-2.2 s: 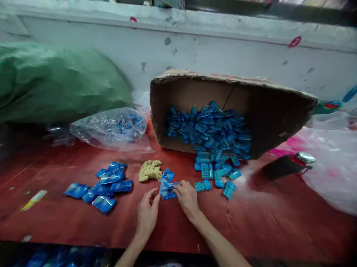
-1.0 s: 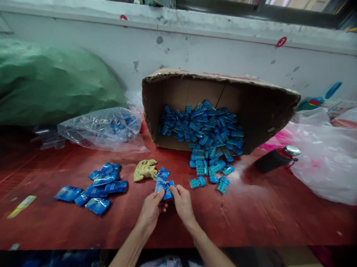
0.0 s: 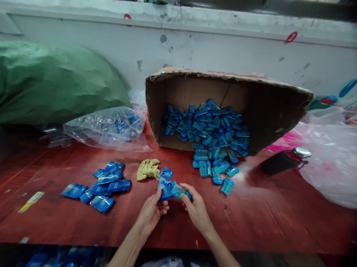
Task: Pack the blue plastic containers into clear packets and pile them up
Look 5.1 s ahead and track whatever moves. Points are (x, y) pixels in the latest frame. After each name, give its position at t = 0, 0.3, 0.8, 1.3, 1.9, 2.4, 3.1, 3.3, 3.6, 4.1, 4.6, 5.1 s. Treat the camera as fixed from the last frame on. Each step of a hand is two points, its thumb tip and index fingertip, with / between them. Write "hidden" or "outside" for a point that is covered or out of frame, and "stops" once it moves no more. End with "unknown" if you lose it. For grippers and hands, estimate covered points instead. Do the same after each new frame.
blue plastic container: (181, 193) (179, 196) (179, 196) (172, 197) (174, 199) (142, 182) (135, 153) (135, 153) (134, 153) (130, 162) (126, 173) (126, 173)
blue printed clear packet: (166, 191) (167, 193) (170, 193) (171, 194) (172, 197) (142, 182) (135, 153) (135, 153) (134, 153) (130, 162) (126, 173) (126, 173)
left hand: (163, 190)/(164, 196) (163, 189)/(165, 195) (167, 189)/(168, 189) (169, 190)/(172, 188) (173, 193)/(177, 192) (136, 184)/(147, 181) (150, 176)/(150, 167) (150, 174)/(149, 165) (142, 155)/(144, 151) (133, 175)/(136, 164) (155, 171)/(157, 162) (165, 188)/(161, 185)
right hand: (183, 194)/(180, 185) (182, 198)/(177, 190) (179, 197)/(180, 192) (179, 201)/(178, 186) (179, 205)/(176, 185) (175, 196)/(172, 187) (161, 177)/(159, 170) (173, 188)/(171, 187) (173, 186)/(172, 189) stops

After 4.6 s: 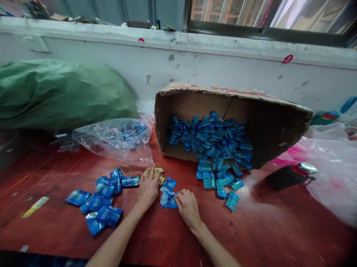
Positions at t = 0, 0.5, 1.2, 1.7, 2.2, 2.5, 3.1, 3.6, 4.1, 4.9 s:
blue plastic container: (207, 180) (207, 180) (207, 180) (207, 180) (198, 191) (191, 200) (183, 209) (178, 213) (179, 214) (122, 195)
blue printed clear packet: (169, 199) (170, 197) (170, 199) (173, 201) (171, 202) (171, 201) (174, 207) (176, 211) (178, 211) (122, 195)
left hand: (159, 180)/(162, 171) (170, 200)/(165, 196) (172, 196)/(170, 202) (174, 200)/(173, 204) (168, 203)/(169, 209) (170, 202)/(171, 208) (171, 201)/(171, 207) (173, 205)/(175, 205) (178, 210)/(181, 206) (121, 197)/(129, 191)
right hand: (177, 197)/(176, 201) (178, 198)/(175, 202) (177, 195)/(177, 203) (186, 190)/(186, 201) (197, 189)/(198, 176) (191, 203)/(193, 188) (184, 215)/(187, 202) (184, 219)/(182, 198) (183, 228)/(181, 198) (171, 192)/(170, 185)

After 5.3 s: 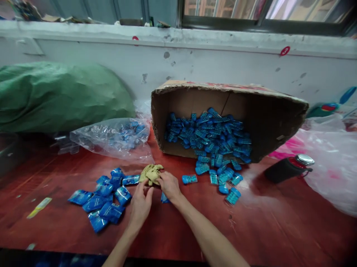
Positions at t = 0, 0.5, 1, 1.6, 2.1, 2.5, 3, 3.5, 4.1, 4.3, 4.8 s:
blue plastic container: (190, 179) (190, 179) (190, 179) (190, 179) (190, 179) (190, 179) (188, 185) (193, 187) (188, 186) (191, 190) (188, 195)
right hand: (159, 180)/(159, 176) (174, 196)/(173, 193) (177, 196)/(175, 193) (175, 194)/(172, 200) (173, 194)/(174, 200) (178, 191)/(178, 198) (187, 189)/(188, 184) (173, 196)/(172, 188) (187, 190)/(185, 183) (193, 184)/(191, 181) (191, 192)/(193, 187)

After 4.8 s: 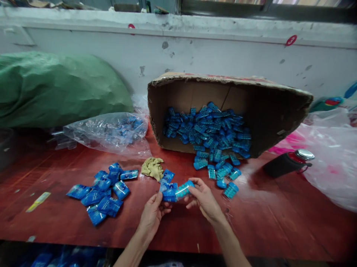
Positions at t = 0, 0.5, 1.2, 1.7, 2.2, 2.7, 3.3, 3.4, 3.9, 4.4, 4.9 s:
blue plastic container: (185, 189) (183, 194) (178, 197) (174, 201) (174, 200) (123, 177) (114, 176) stops
blue printed clear packet: (169, 193) (168, 194) (171, 193) (172, 198) (172, 197) (123, 177) (114, 176) stops
left hand: (164, 193)/(164, 198) (162, 191)/(162, 194) (166, 191)/(168, 194) (170, 196)/(173, 193) (173, 198)/(175, 196) (116, 186)/(127, 181) (156, 182)/(155, 172) (158, 178)/(157, 169) (161, 169)/(158, 164) (166, 195)/(157, 187) (170, 193)/(169, 198)
right hand: (187, 186)/(190, 181) (186, 194)/(191, 188) (180, 203)/(183, 196) (178, 208)/(180, 186) (178, 211)/(175, 192) (174, 194)/(173, 186) (164, 177)/(161, 169) (167, 178)/(163, 172) (174, 191)/(172, 184) (174, 191)/(171, 189) (173, 191)/(172, 193)

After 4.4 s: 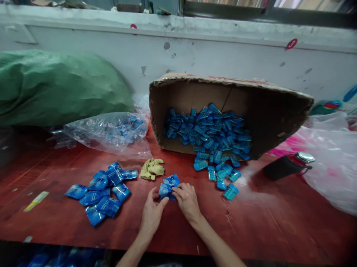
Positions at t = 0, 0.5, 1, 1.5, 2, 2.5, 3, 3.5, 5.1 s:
blue plastic container: (201, 165) (201, 165) (201, 165) (201, 165) (191, 180) (188, 192) (182, 202) (173, 206) (129, 185)
blue printed clear packet: (167, 191) (170, 194) (170, 194) (172, 200) (167, 199) (168, 196) (169, 202) (172, 203) (129, 185)
left hand: (166, 196)/(157, 188) (170, 194)/(170, 199) (170, 192)/(170, 198) (173, 198)/(170, 203) (163, 199)/(164, 203) (163, 199)/(164, 204) (161, 201)/(163, 205) (166, 196)/(168, 198) (120, 187)/(109, 179)
right hand: (174, 192)/(171, 190) (174, 192)/(172, 194) (174, 191)/(175, 198) (185, 186)/(183, 192) (191, 185)/(188, 177) (191, 193)/(191, 180) (185, 208)/(189, 192) (175, 217)/(175, 203) (166, 181)/(167, 170)

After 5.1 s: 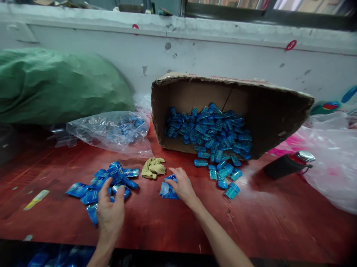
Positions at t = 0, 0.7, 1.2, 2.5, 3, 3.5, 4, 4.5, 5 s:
blue plastic container: (201, 162) (201, 162) (201, 162) (201, 162) (201, 162) (197, 170) (192, 181) (187, 189) (186, 193)
blue printed clear packet: (168, 191) (169, 190) (169, 190) (174, 195) (177, 193) (177, 189) (171, 190) (168, 190) (167, 192)
left hand: (122, 185)/(110, 177) (157, 180)/(154, 171) (166, 193)/(160, 185) (179, 193)/(175, 192) (182, 192)/(179, 195) (179, 191)/(176, 196) (170, 193)/(170, 198) (170, 192)/(169, 198) (167, 194)/(167, 199)
right hand: (167, 180)/(168, 169) (176, 188)/(174, 188) (175, 186)/(173, 187) (179, 190)/(179, 194) (182, 189)/(185, 193) (195, 166)/(191, 159) (196, 176)/(195, 171) (194, 191)/(195, 181) (191, 200)/(195, 191)

